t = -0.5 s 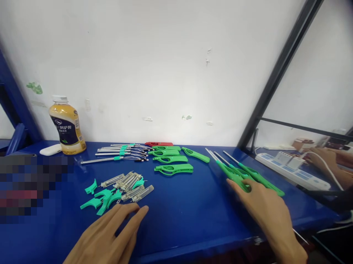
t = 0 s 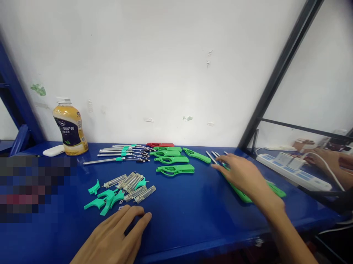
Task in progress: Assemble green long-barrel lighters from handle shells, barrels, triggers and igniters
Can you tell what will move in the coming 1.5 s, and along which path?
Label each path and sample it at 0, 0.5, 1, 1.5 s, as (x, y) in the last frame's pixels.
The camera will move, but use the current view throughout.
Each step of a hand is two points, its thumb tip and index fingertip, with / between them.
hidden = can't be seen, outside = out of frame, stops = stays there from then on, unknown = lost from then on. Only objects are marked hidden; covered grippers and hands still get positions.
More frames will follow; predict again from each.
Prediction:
green handle shell half, hollow inner side: (197, 155) (189, 179) (176, 216) (181, 216)
green handle shell half: (197, 154) (190, 174) (177, 210) (198, 190)
left hand: (131, 228)/(151, 216) (132, 228)/(153, 218) (131, 216)/(145, 208) (117, 189)/(127, 180)

